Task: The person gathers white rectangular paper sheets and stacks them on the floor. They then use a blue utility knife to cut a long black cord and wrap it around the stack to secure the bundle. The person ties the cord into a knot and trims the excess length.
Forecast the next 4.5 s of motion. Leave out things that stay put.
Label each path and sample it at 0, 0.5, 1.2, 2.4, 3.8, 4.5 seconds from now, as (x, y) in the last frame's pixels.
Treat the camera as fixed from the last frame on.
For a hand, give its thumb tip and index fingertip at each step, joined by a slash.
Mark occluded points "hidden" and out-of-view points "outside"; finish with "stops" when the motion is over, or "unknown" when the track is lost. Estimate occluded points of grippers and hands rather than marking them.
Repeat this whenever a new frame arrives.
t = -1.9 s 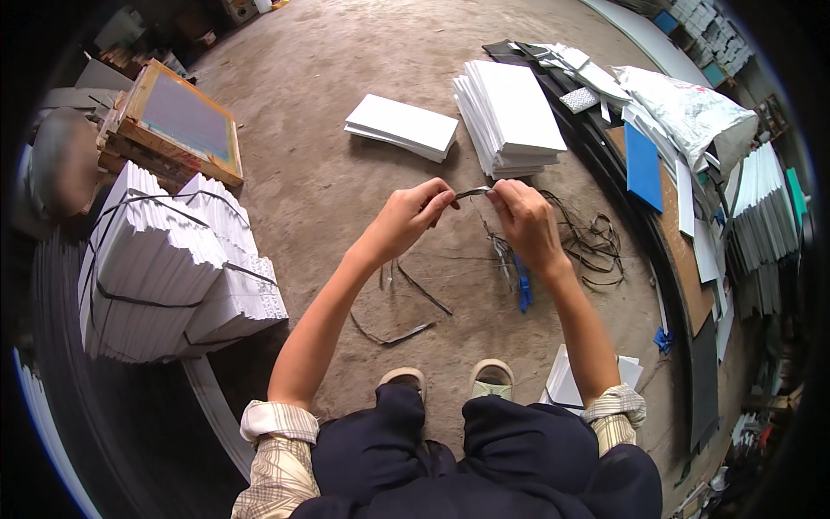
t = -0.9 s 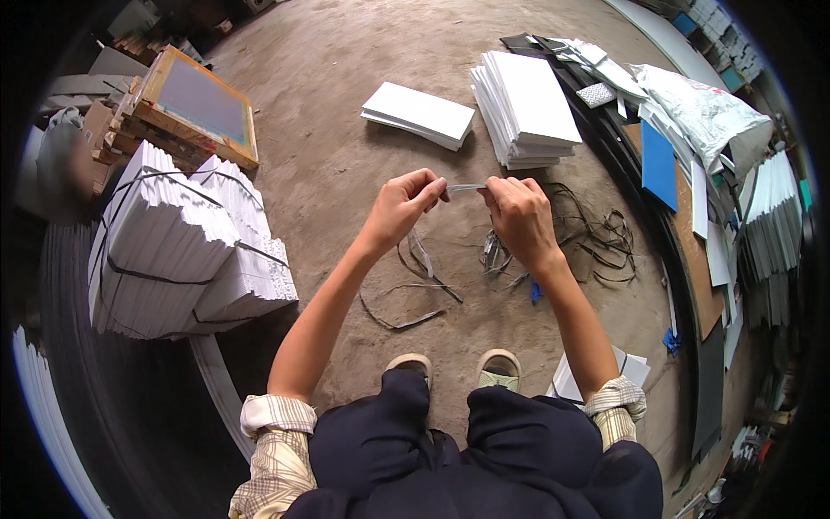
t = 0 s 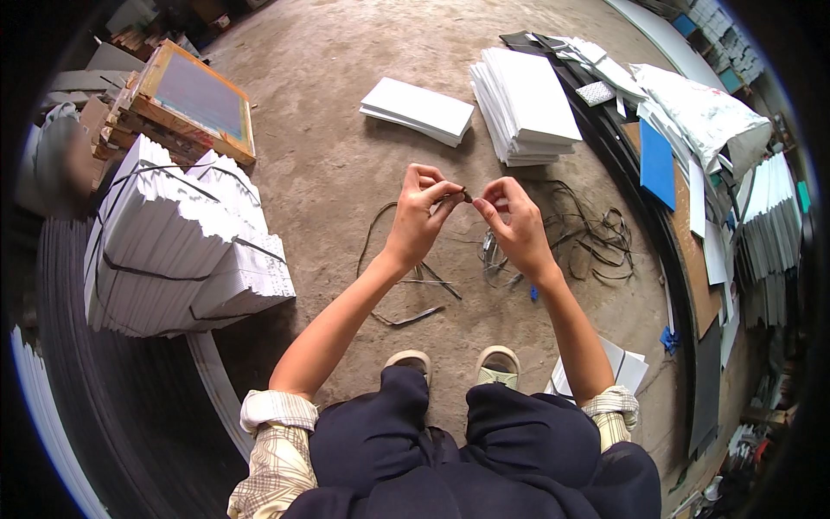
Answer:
long black cord: (468, 197) (476, 200) (475, 206) (473, 207) (460, 215) (463, 213)
left hand: (460, 197)/(460, 188) (467, 203)/(467, 207) (469, 214)/(471, 203) (472, 206)/(467, 210) (429, 232)/(425, 238) (454, 221)/(456, 215)
right hand: (479, 203)/(483, 192) (488, 201)/(492, 188) (481, 207)/(491, 184) (478, 214)/(486, 205) (494, 201)/(490, 207) (472, 214)/(458, 212)

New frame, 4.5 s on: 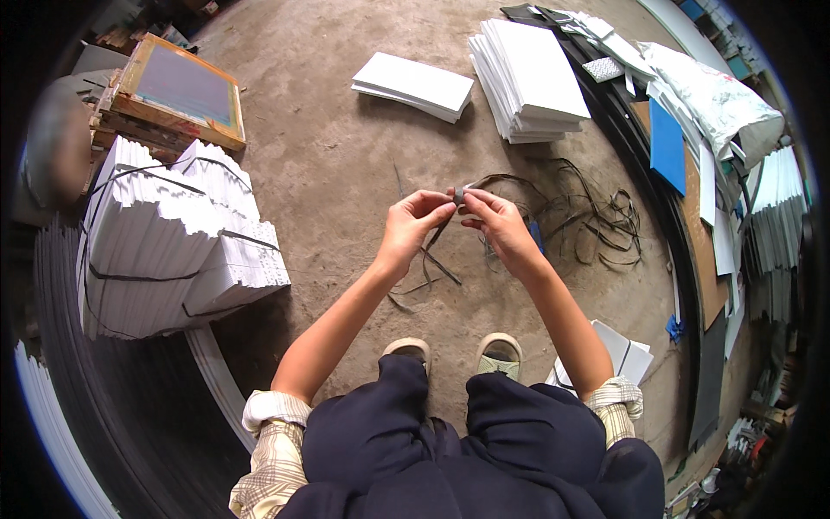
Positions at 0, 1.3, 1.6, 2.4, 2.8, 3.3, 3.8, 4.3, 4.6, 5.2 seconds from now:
long black cord: (459, 197) (466, 195) (469, 195) (487, 173) (512, 213) (544, 248) (612, 282) (614, 233) (558, 167) (452, 159)
left hand: (449, 206)/(451, 199) (462, 207)/(460, 205) (466, 207)/(465, 205) (343, 174)/(334, 179) (347, 172)/(338, 176) (550, 241)/(543, 236) (538, 217)/(531, 198) (545, 187)/(536, 185) (396, 60)/(392, 67) (457, 177)/(458, 162)
right hand: (469, 199)/(454, 195) (472, 201)/(470, 196) (475, 196)/(473, 194) (649, 175)/(646, 169) (690, 258)/(687, 259) (544, 261)/(544, 243) (665, 323)/(658, 327) (657, 320)/(649, 323) (639, 245)/(630, 248) (454, 164)/(471, 154)

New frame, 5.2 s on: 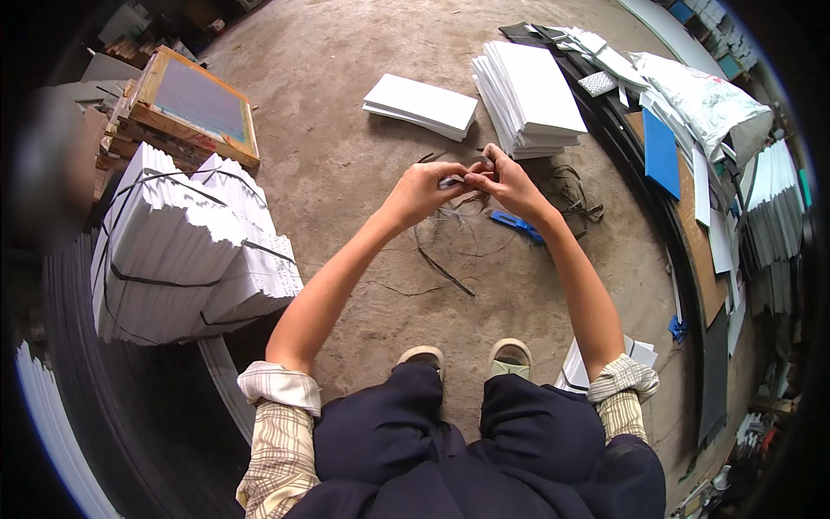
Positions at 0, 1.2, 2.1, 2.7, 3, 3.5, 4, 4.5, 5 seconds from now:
long black cord: (467, 174) (472, 206) (415, 190) (418, 150) (449, 131) (572, 160) (524, 177) (479, 188) (480, 215)
left hand: (472, 190)/(472, 177) (288, 189)/(286, 205) (384, 165)/(389, 182) (294, 174)/(287, 174) (285, 164)/(275, 164) (274, 177)/(258, 169) (501, 200)/(499, 199) (371, 193)/(368, 201) (343, 206)/(341, 216)
right hand: (469, 179)/(484, 169) (651, 223)/(659, 233) (417, 258)/(403, 228) (551, 142)/(557, 157) (628, 139)/(631, 156) (643, 163)/(640, 176) (548, 160)/(551, 177) (576, 199)/(575, 212) (578, 225)/(574, 228)

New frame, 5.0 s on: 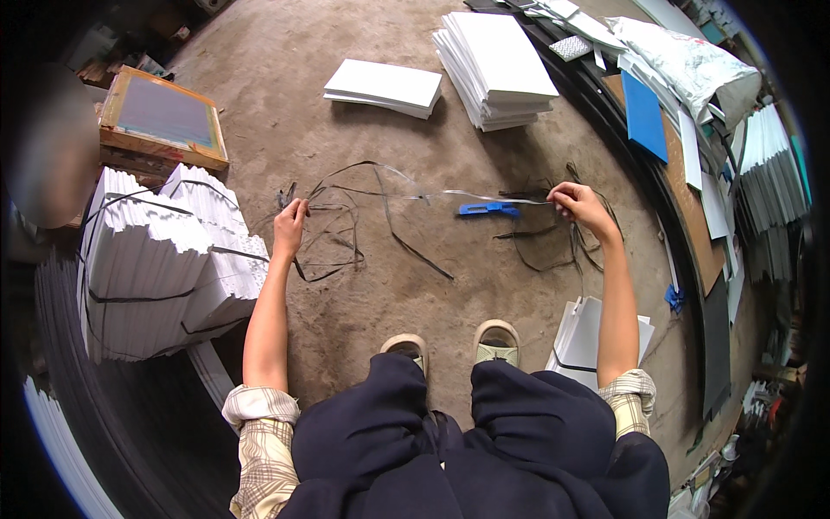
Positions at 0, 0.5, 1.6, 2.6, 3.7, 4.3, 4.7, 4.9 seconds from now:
blue utility knife: (488, 209) (488, 209) (488, 209) (488, 209) (516, 184) (465, 242) (459, 236) (442, 217)
long black cord: (447, 193) (512, 195) (494, 247) (435, 221) (437, 263) (417, 253) (413, 247) (416, 225)
knotted black cord clump: (285, 199) (285, 199) hidden (426, 194) (416, 188) (415, 185) (418, 185) (413, 192)
left hand: (307, 200)/(307, 211) (337, 191)/(347, 200) (371, 201)/(370, 207) (425, 202)/(436, 208) (409, 207)/(421, 209) (415, 200)/(417, 195) (422, 203)/(427, 201) (412, 195)/(424, 203)
right hand: (556, 195)/(552, 197) (524, 202)/(523, 197) (579, 205)/(592, 199) (437, 224)/(439, 223) (521, 192)/(512, 193) (463, 229)/(450, 232) (451, 216)/(435, 200) (446, 222)/(438, 189)

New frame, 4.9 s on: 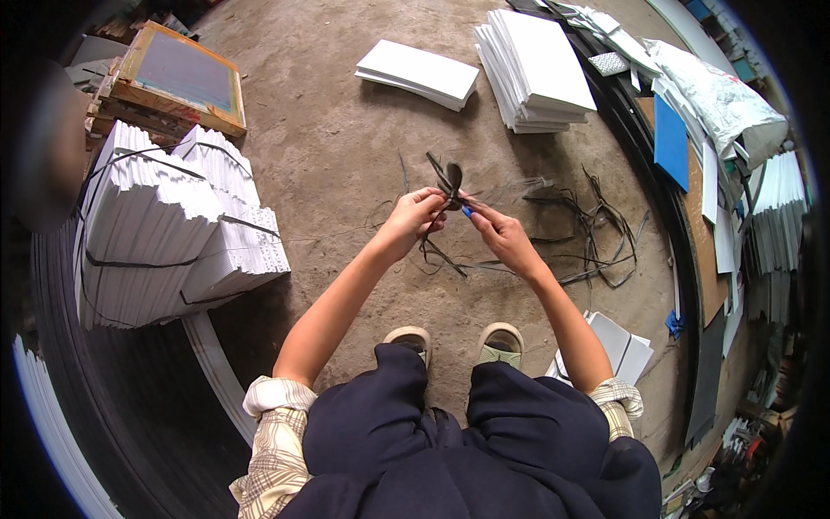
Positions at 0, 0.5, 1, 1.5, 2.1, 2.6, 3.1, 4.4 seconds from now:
blue utility knife: (469, 214) (476, 218) (470, 222) (492, 202) (473, 199) hidden hidden (496, 217)
long black cord: (441, 218) (446, 225) (446, 232) (413, 241) (432, 254) (443, 191) (460, 185) (467, 205)
knotted black cord clump: (451, 186) (447, 205) (440, 204) (314, 184) (273, 186) stops
left hand: (441, 188)/(451, 197) (455, 204)/(449, 218) (444, 210)/(442, 224) (317, 183)/(332, 191) (386, 187)/(401, 194) (434, 189)/(440, 205) (450, 192)/(458, 177) (466, 207)/(462, 214)
right hand: (472, 220)/(468, 185) (473, 227)/(481, 202) (474, 225)/(491, 223) (489, 207)/(504, 209) (474, 202)/(482, 183) (463, 191)/(467, 190) (462, 200)/(465, 198) (479, 212)/(495, 213)

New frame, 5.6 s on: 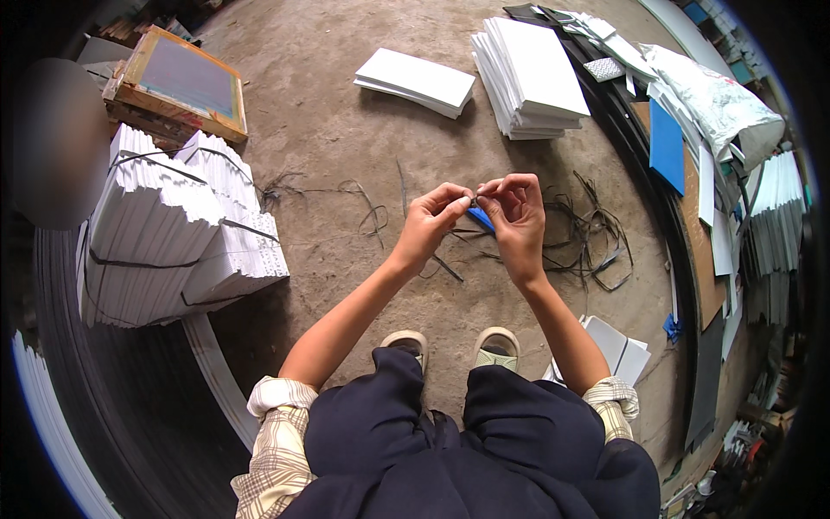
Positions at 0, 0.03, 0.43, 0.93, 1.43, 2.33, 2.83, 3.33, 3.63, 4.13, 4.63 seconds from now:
long black cord: (473, 199) (473, 198) (477, 196) (477, 198) (475, 196) (482, 195) (480, 200) (471, 226) (423, 189) (565, 231) (547, 218)
short black cord scrap: (445, 265) (445, 265) (445, 265) (445, 265) (445, 265) (445, 265) (445, 265) (445, 265) (445, 265) (436, 255) (339, 249)
left hand: (468, 200)/(473, 198) (468, 199)/(473, 198) (469, 199)/(473, 200) (459, 193)/(455, 196) (459, 191)/(463, 201) (465, 194)/(467, 209) (466, 196)/(466, 205) (465, 201)/(457, 206) (408, 155)/(410, 169) (427, 266)/(427, 228) (350, 210)/(341, 200)
right hand: (484, 197)/(500, 187) (484, 197)/(501, 188) (483, 201)/(502, 197) (496, 200)/(509, 188) (484, 203)/(486, 193) (499, 192)/(515, 184) (500, 205)/(512, 183) (495, 218)/(502, 224) (481, 242)/(488, 210) (562, 194)/(555, 205) (539, 160)/(528, 171)

